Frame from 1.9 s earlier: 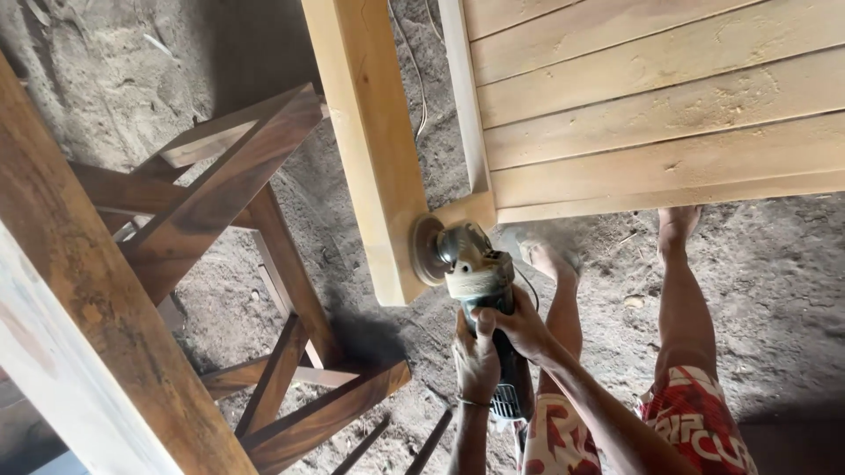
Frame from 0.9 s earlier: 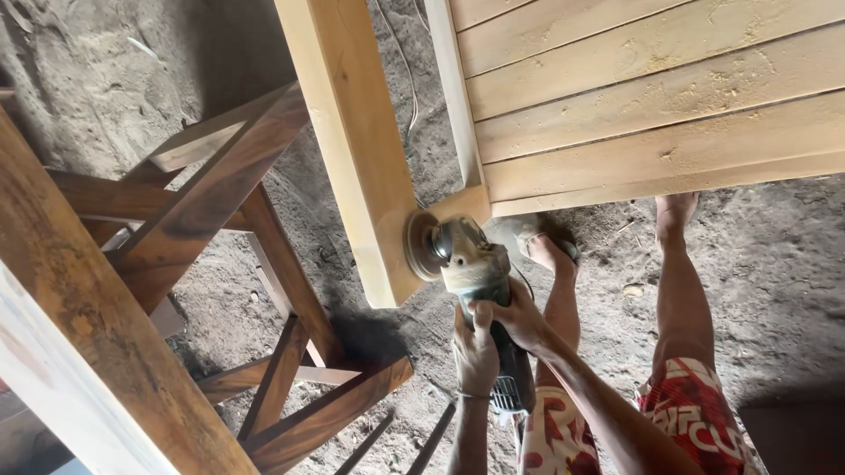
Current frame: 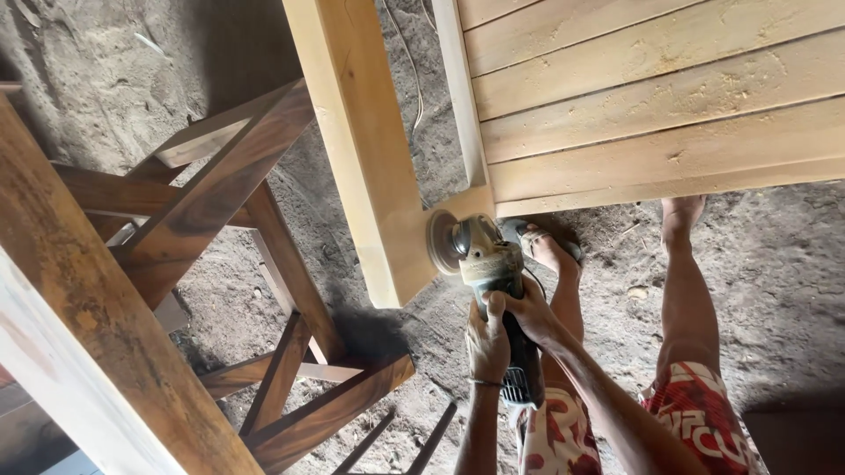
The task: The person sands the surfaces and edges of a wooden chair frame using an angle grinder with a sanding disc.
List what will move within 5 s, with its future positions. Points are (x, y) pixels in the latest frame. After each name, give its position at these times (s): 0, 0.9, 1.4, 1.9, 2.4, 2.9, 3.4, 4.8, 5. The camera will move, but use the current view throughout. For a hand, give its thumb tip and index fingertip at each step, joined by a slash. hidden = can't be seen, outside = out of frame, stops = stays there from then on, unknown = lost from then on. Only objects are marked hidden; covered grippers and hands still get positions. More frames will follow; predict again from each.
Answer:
angle grinder with sanding disc: (496, 288) (474, 314) (487, 336) (480, 311) (508, 265) (521, 232) (513, 244) (512, 253) (520, 241)
left hand: (494, 301)/(494, 301) (474, 338)/(474, 313) (486, 359)/(487, 341) (483, 330)/(483, 311) (509, 274)/(503, 280) (527, 227)/(514, 248) (514, 248)/(510, 265) (509, 260)/(507, 272) (519, 244)/(512, 262)
right hand: (488, 298)/(488, 294) (466, 335)/(465, 317) (477, 361)/(481, 339) (474, 335)/(469, 300) (501, 279)/(502, 273) (522, 230)/(515, 234) (509, 252)/(504, 255) (505, 267)/(502, 266) (516, 246)/(509, 247)

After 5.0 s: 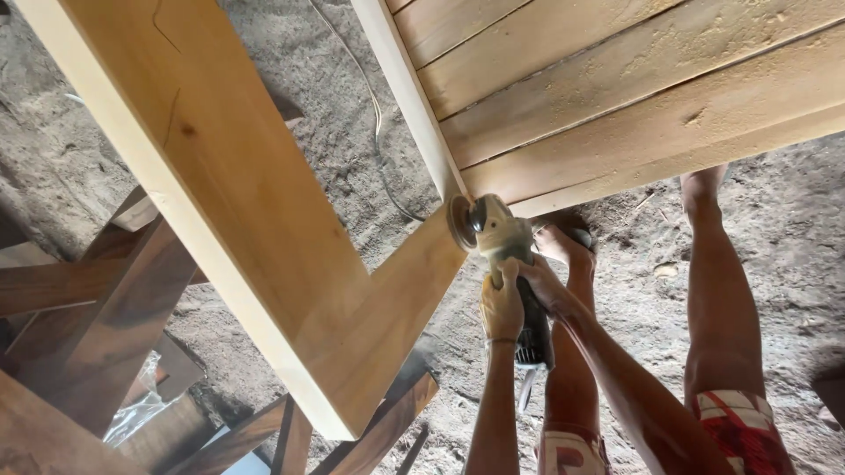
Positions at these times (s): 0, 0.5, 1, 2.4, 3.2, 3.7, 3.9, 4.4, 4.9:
angle grinder with sanding disc: (510, 256) (504, 298) (468, 459) (514, 293) (511, 456) (532, 243) (528, 242) (529, 250) (530, 249)
left hand: (509, 262)/(507, 278) (508, 314)/(504, 317) (491, 428)/(489, 389) (515, 304)/(513, 312) outside/(513, 419) (547, 263)/(529, 252) (538, 257)/(524, 255) (534, 269)/(525, 262) (540, 262)/(530, 256)
right hand: (505, 265)/(498, 264) (501, 313)/(495, 310) outside/(443, 445) (517, 303)/(509, 297) (512, 473)/(494, 388) (529, 253)/(521, 236) (521, 255)/(520, 242) (527, 266)/(527, 250) (532, 261)/(531, 248)

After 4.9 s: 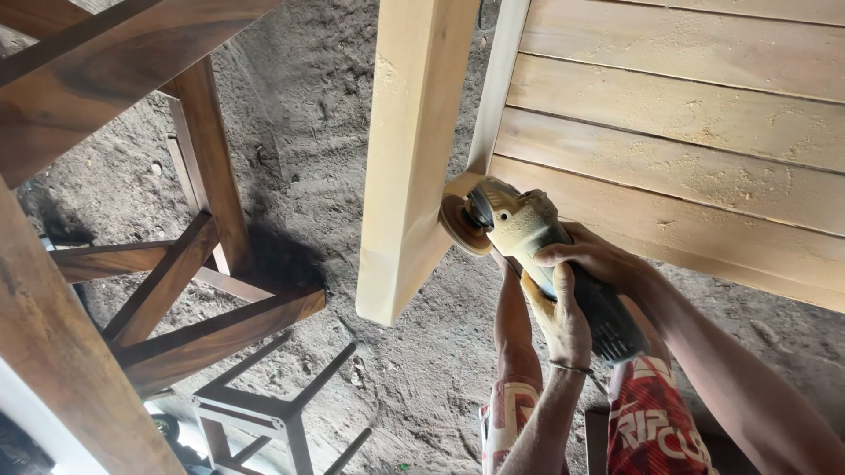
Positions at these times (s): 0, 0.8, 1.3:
angle grinder with sanding disc: (543, 252) (561, 216) (556, 208)
left hand: (560, 268)/(536, 256) (578, 221)/(546, 230) (569, 206)/(542, 222)
right hand: (542, 262)/(531, 249) (565, 211)/(546, 228) (558, 194)/(541, 209)

